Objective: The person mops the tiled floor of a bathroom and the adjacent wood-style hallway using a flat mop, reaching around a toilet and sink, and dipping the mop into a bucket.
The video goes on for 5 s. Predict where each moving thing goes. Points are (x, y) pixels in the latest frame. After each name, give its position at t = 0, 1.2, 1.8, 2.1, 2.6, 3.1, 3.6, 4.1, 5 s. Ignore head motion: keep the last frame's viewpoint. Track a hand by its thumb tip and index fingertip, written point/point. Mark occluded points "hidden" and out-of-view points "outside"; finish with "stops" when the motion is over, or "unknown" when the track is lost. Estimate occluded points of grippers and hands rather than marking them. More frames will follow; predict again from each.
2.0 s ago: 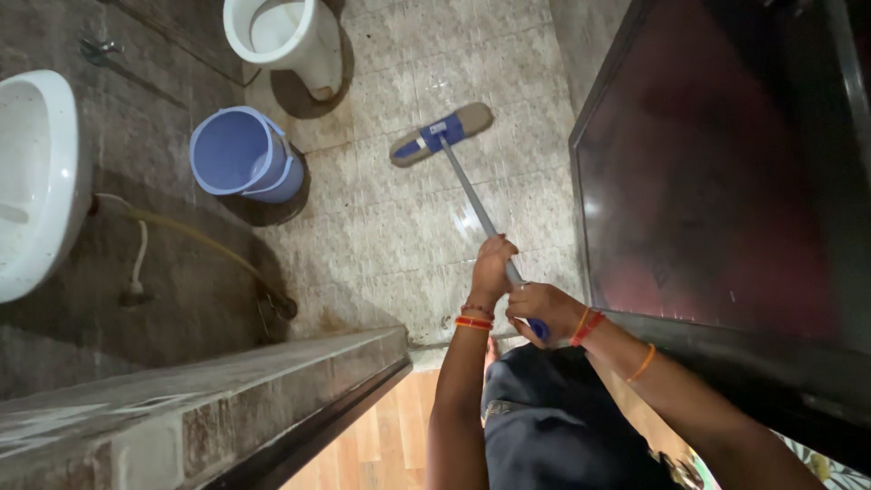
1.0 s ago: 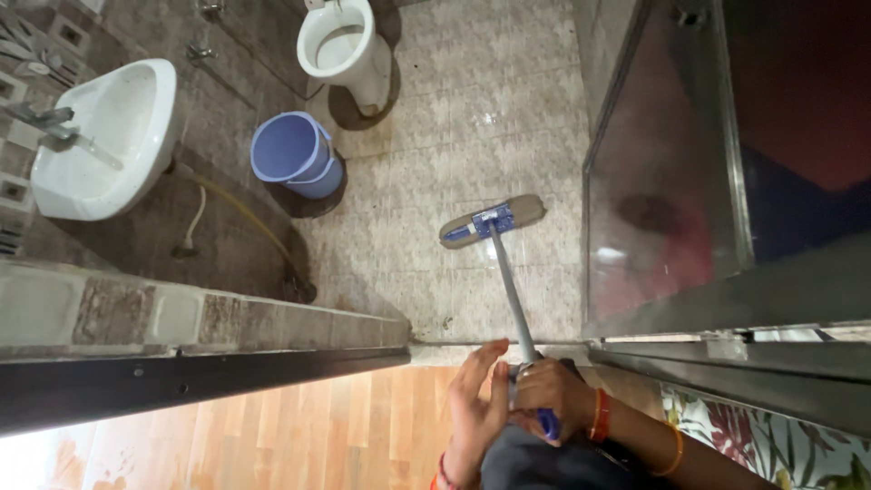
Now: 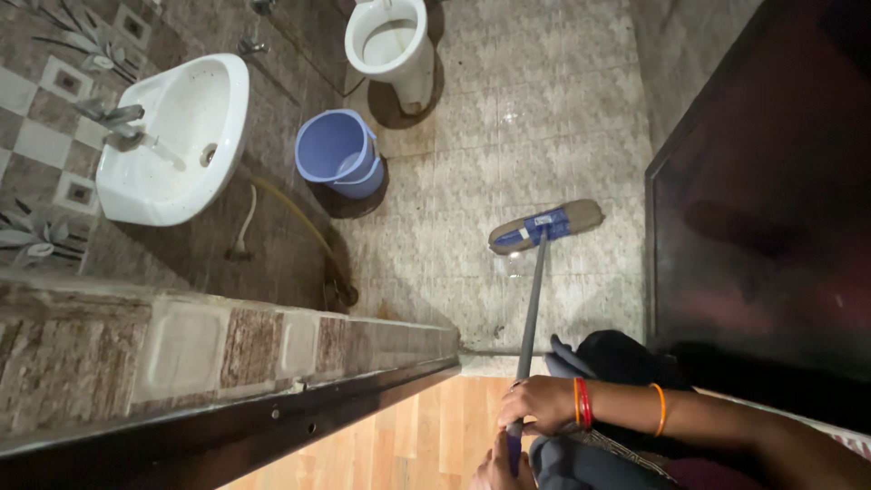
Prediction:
flat mop with grey handle and blue head: (535, 299) (542, 112) (537, 172) (522, 221) (532, 176) (522, 123) (521, 163) (514, 224) (519, 150)
left hand: (525, 459)/(501, 426) (537, 212)/(530, 191) (519, 300)/(509, 278) (502, 384)/(484, 352) (543, 297)/(527, 269) (530, 233)/(514, 208) (525, 296)/(514, 262) (513, 369)/(503, 339) (533, 266)/(526, 244)
right hand: (522, 435)/(507, 429) (534, 194)/(521, 171) (521, 268)/(505, 244) (502, 326)/(497, 311) (519, 258)/(513, 250) (536, 225)/(514, 199) (526, 277)/(509, 265) (513, 338)/(499, 337) (526, 254)/(514, 241)

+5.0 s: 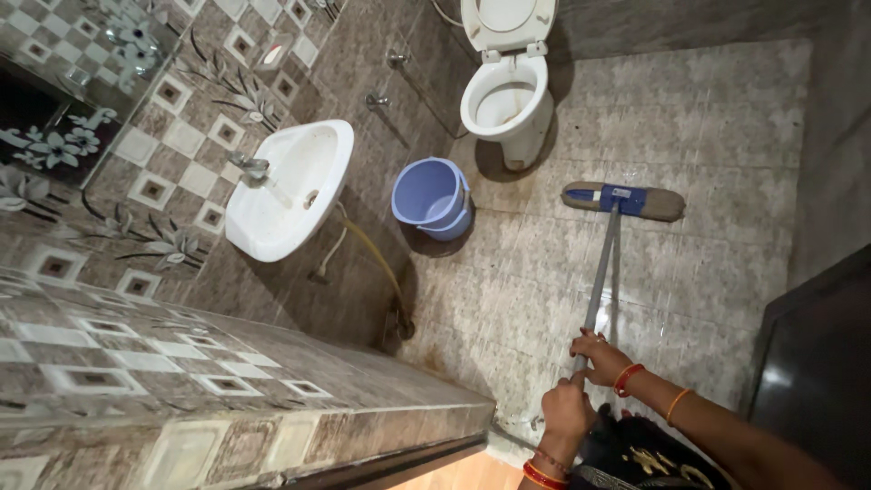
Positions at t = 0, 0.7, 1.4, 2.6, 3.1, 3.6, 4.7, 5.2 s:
flat mop with grey handle and blue head: (603, 265) (574, 350) (602, 291) (594, 344) (622, 287) (629, 244) (570, 365) (579, 342)
left hand: (583, 395)/(583, 369) outside/(517, 469) (574, 436)/(562, 407) outside/(532, 466) (579, 445)/(578, 404) (603, 401)/(594, 366) outside/(528, 465) outside/(540, 449)
right hand: (581, 374)/(571, 356) (530, 480)/(524, 471) (568, 416)/(563, 409) (543, 472)/(541, 467) (577, 419)/(567, 414) (603, 378)/(594, 366) (524, 478)/(522, 466) (549, 454)/(545, 442)

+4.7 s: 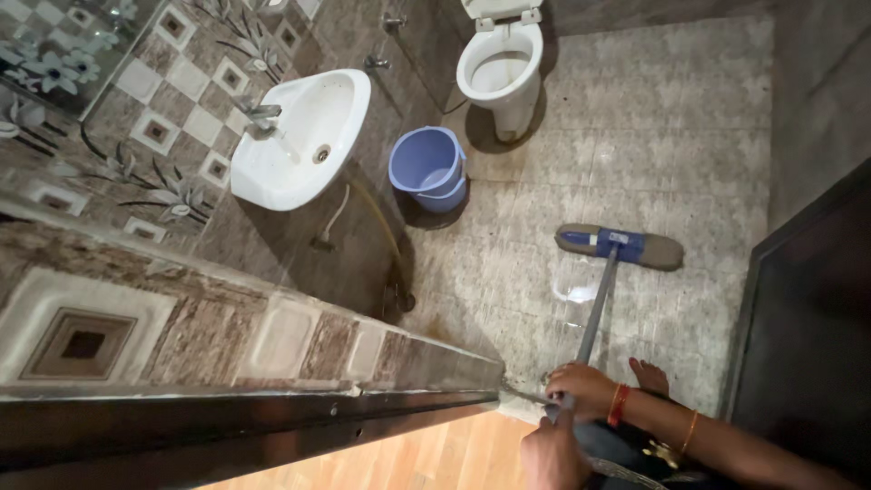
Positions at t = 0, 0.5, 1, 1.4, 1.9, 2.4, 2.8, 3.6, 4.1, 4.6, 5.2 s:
flat mop with grey handle and blue head: (600, 302) (605, 282) (600, 346) (627, 307) (628, 255) (632, 352) (617, 475) (659, 316) (655, 309) (641, 388) (649, 325)
left hand: (573, 441)/(567, 402) (579, 426)/(576, 386) outside/(564, 476) (623, 468)/(605, 430) (614, 406)/(605, 380) outside outside (649, 458)/(641, 425) (640, 484)/(632, 435) outside (637, 489)/(621, 464)
right hand: (562, 416)/(558, 406) (580, 395)/(575, 384) (581, 473)/(569, 469) (605, 436)/(592, 425) (603, 376)/(592, 372) (596, 477)/(582, 467) outside (616, 412)/(609, 401) (617, 430)/(607, 413) outside (606, 424)/(612, 421)

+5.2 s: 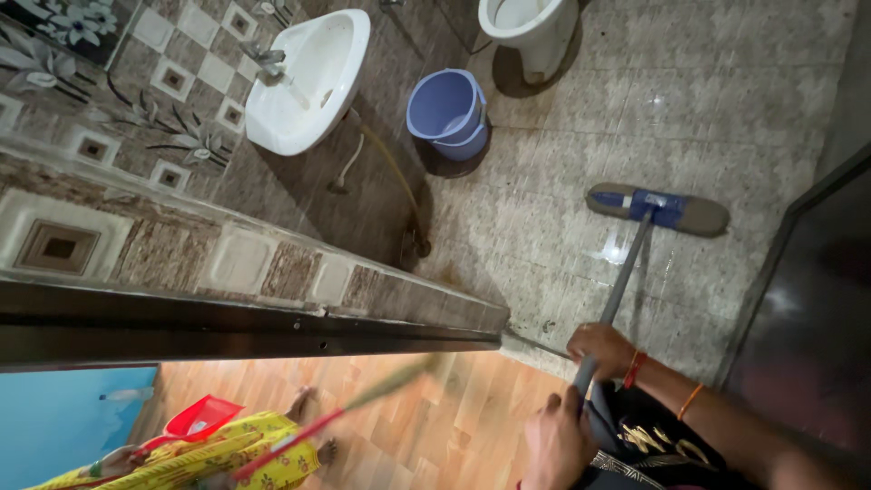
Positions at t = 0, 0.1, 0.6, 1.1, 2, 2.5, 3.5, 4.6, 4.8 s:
flat mop with grey handle and blue head: (625, 274) (630, 256) (644, 241) (611, 349) (651, 327) (689, 231) (587, 366) (641, 301) (648, 272)
left hand: (587, 416)/(576, 395) (596, 386)/(585, 371) (604, 379)/(593, 353) outside/(525, 467) (576, 476)/(571, 439) (627, 345)/(628, 320) outside/(501, 481) (612, 430)/(615, 410) (630, 389)/(633, 373)
right hand: (576, 364)/(581, 361) (587, 349)/(591, 339) (606, 341)/(598, 325) (534, 473)/(542, 458) (576, 441)/(579, 439) (623, 327)/(624, 307) outside/(511, 481) (578, 397)/(584, 385) (598, 353)/(599, 344)

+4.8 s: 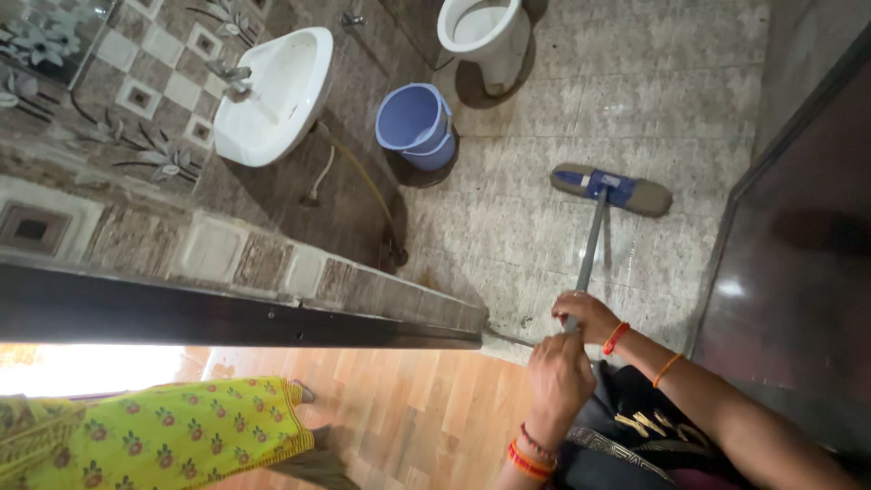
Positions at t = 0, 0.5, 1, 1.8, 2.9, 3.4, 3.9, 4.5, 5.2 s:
flat mop with grey handle and blue head: (592, 244) (586, 259) (563, 331) (574, 254) (544, 336) (560, 252) (557, 270) (533, 339) (557, 253)
left hand: (578, 349)/(580, 334) (563, 399)/(565, 382) outside/(511, 475) (550, 378)/(542, 365) outside/(496, 473) (532, 385)/(530, 367) (518, 406)/(519, 392) (492, 486)/(474, 446) (539, 379)/(529, 364)
right hand: (557, 328)/(557, 320) (552, 360)/(549, 356) (533, 464)/(521, 462) (548, 350)/(540, 340) (502, 476)/(507, 470) (533, 367)/(519, 358) (524, 387)/(513, 383) (490, 476)/(478, 475) (535, 359)/(525, 353)

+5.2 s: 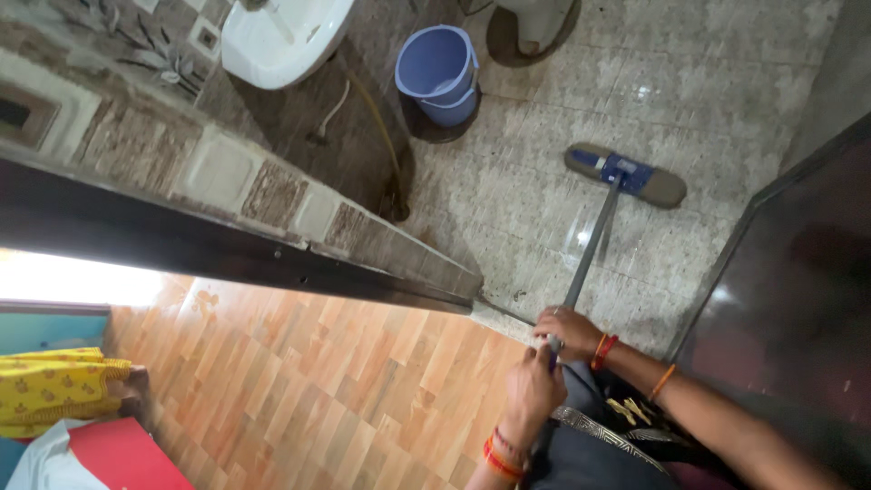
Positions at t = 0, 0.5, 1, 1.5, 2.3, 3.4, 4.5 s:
flat mop with grey handle and blue head: (593, 241) (591, 245) (577, 289) (590, 242) (567, 307) (601, 247) (588, 260)
left hand: (556, 368)/(547, 351) (539, 382)/(539, 361) (534, 440)/(532, 408) (557, 364)/(554, 340) (505, 439)/(513, 414) (562, 380)/(567, 354) (558, 395)/(556, 366)
right hand: (549, 346)/(539, 338) (538, 356)/(534, 344) (538, 397)/(535, 388) (557, 335)/(548, 327) (510, 401)/(518, 393) (559, 346)/(548, 333) (546, 365)/(549, 351)

